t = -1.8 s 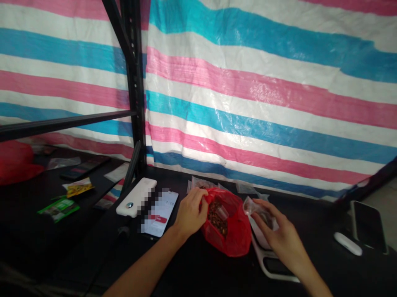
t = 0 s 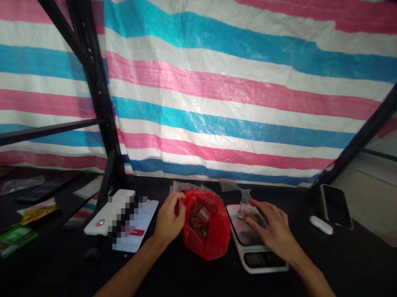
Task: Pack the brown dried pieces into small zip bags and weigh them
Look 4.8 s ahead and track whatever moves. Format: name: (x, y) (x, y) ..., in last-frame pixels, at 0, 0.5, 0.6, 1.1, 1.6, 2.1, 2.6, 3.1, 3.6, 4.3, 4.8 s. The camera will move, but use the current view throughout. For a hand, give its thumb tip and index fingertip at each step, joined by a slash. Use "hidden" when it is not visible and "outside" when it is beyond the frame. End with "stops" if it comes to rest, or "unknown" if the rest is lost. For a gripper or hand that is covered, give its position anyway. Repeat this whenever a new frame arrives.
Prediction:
small clear zip bag of brown pieces: (251, 214) (192, 207) (189, 206) (180, 201) (177, 203) (178, 204) (177, 202) (191, 212) (181, 205) (248, 207) (250, 220)
small clear plastic scoop cup: (203, 214) (203, 211) (203, 211) (202, 208) (199, 210) (200, 219) (199, 202) (197, 203) (194, 216) (199, 217) (199, 217)
left hand: (181, 200)/(187, 201) (201, 217)/(199, 202) (193, 207)/(195, 199) (182, 197)/(185, 198) (173, 194)/(177, 190) (172, 195)/(176, 192) (182, 197)/(182, 194) (195, 210)/(196, 199) (185, 202)/(185, 191) (187, 204)/(188, 195) (185, 206)/(187, 198)
right hand: (248, 216)/(249, 202) (196, 205)/(195, 205) (199, 204)/(196, 203) (210, 210)/(198, 206) (206, 214)/(195, 210) (204, 219)/(193, 216) (203, 205)/(197, 199) (205, 205)/(191, 195) (197, 215)/(192, 196) (248, 214)/(245, 205) (285, 218)/(281, 214)

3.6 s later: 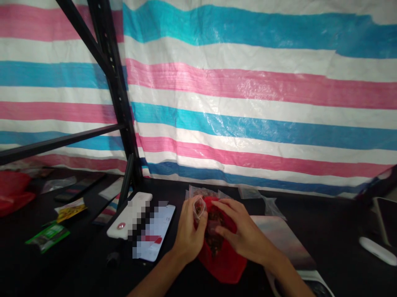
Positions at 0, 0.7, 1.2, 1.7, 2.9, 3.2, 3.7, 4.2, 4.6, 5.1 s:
small clear zip bag of brown pieces: (198, 212) (277, 220) (279, 236) (279, 236) (226, 231) (231, 226) (283, 240) (283, 240) (283, 240) (276, 227)
left hand: (204, 211)/(203, 198) (206, 213)/(207, 202) (204, 215)/(206, 206) (200, 220)/(207, 208) (199, 214)/(204, 207) (198, 209)/(203, 206) (199, 210)/(205, 206) (198, 207)/(205, 208) stops
right hand: (217, 227)/(211, 204) (279, 230)/(273, 218) (330, 240)/(321, 232) (322, 243)/(313, 236) (224, 234)/(215, 220) (227, 231)/(220, 216) (298, 229)/(290, 215) (319, 236)/(303, 232) (320, 237)/(303, 233) (267, 227)/(263, 217)

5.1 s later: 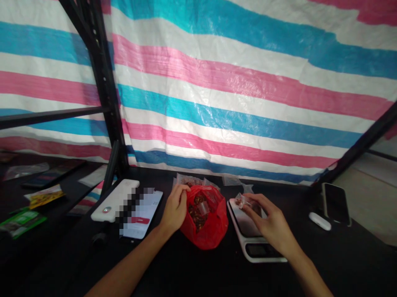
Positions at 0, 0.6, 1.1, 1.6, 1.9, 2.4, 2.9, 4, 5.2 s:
small clear zip bag of brown pieces: (249, 205) (212, 208) (251, 213) (251, 213) (251, 213) (251, 208) (198, 193) (192, 197) (198, 200)
left hand: (184, 189)/(191, 192) (183, 190)/(190, 191) (183, 190)/(190, 192) (184, 191)/(190, 193) (184, 190)/(190, 193) (187, 192)/(192, 195) (200, 203)/(199, 185) (190, 191)/(193, 195) (194, 191)/(199, 193)
right hand: (242, 204)/(240, 197) (207, 210)/(200, 199) (256, 207)/(255, 191) (281, 207)/(272, 202) (282, 207)/(270, 205) (245, 208)/(245, 196) (197, 185)/(202, 179) (198, 182)/(196, 189) (201, 187)/(200, 192)

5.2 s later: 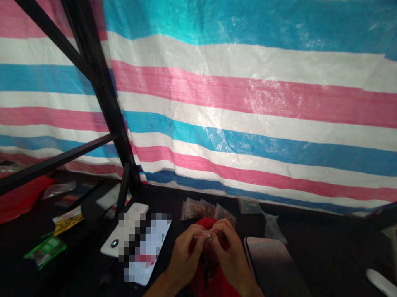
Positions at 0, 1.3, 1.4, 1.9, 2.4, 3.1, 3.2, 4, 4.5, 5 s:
small clear zip bag of brown pieces: (208, 246) (228, 219) (230, 220) (235, 221) stops
small clear plastic scoop cup: (214, 253) (214, 253) (214, 253) (214, 253) (214, 253) hidden hidden (215, 249) (206, 253) (209, 255)
small clear zip bag: (273, 227) (273, 227) (273, 227) (273, 227) (275, 211) (208, 238) (206, 236) (189, 231) (179, 283) (177, 280)
left hand: (203, 235)/(209, 236) (196, 231)/(202, 222) (194, 233)/(202, 224) (194, 233)/(200, 226) (192, 231)/(194, 226) (213, 258)/(207, 229) (209, 248)/(206, 224) (190, 231)/(190, 217) (188, 277)/(181, 270) (185, 275)/(181, 265)
right hand: (211, 232)/(210, 239) (224, 222)/(222, 216) (228, 221)/(224, 217) (276, 218)/(275, 213) (278, 213)/(276, 212) (212, 237)/(206, 239) (215, 236)/(209, 235) (211, 243)/(210, 245) (216, 265)/(198, 243) (213, 268)/(204, 249)

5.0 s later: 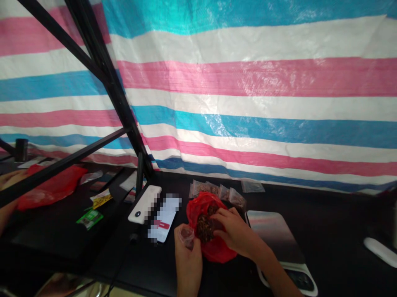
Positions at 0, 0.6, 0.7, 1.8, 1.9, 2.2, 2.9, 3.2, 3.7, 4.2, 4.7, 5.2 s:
small clear plastic scoop cup: (214, 223) (211, 221) (215, 218) (208, 212) (210, 208) (216, 206) (215, 213) (212, 221) (213, 214) (207, 212) (211, 212) (207, 231)
small clear zip bag: (187, 238) (183, 233) (181, 229) (203, 215) (200, 214) (197, 213) (192, 208) (188, 208) (191, 209) (199, 215) (189, 211) (189, 246)
left hand: (194, 235)/(190, 227) (190, 227)/(187, 221) (186, 223)/(181, 213) (209, 215)/(212, 208) (211, 215)/(210, 209) (208, 209)/(205, 210) (202, 209)/(197, 211) (198, 203)/(194, 208) (201, 204)/(198, 207) (208, 213)/(210, 210) (195, 207)/(195, 211) (201, 239)/(195, 243)
right hand: (216, 231)/(209, 218) (213, 224)/(205, 215) (216, 219)/(208, 210) (217, 216)/(204, 204) (216, 215)/(208, 201) (219, 211)/(215, 200) (221, 217)/(211, 210) (220, 225)/(208, 216) (219, 216)/(211, 209) (219, 218)/(202, 209) (218, 216)/(206, 210) (217, 233)/(203, 230)

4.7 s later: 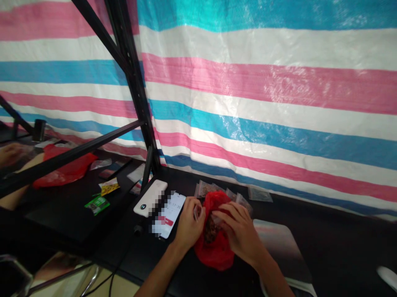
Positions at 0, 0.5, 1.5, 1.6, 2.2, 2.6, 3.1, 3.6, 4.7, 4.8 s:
small clear plastic scoop cup: (217, 217) (212, 236) (218, 228) (216, 229) (221, 228) (213, 225) (206, 231) (229, 238) (220, 237) (219, 238)
small clear zip bag: (197, 213) (194, 248) (190, 243) (192, 240) (185, 237) (196, 234) (197, 236) (201, 283) (198, 262) (198, 262)
left hand: (201, 209)/(201, 214) (205, 243)/(198, 246) (202, 240)/(196, 241) (204, 239)/(198, 239) (197, 231)/(192, 230) (204, 230)/(205, 227) (209, 235)/(209, 226) (208, 267)/(207, 269) (206, 253)/(203, 253) (206, 252)/(203, 253)
right hand: (224, 222)/(212, 214) (221, 239)/(207, 233) (223, 235)/(216, 227) (221, 233)/(214, 226) (224, 235)/(214, 225) (218, 229)/(211, 221) (213, 233)/(204, 219) (235, 239)/(223, 236) (226, 242)/(214, 235) (227, 243)/(214, 236)

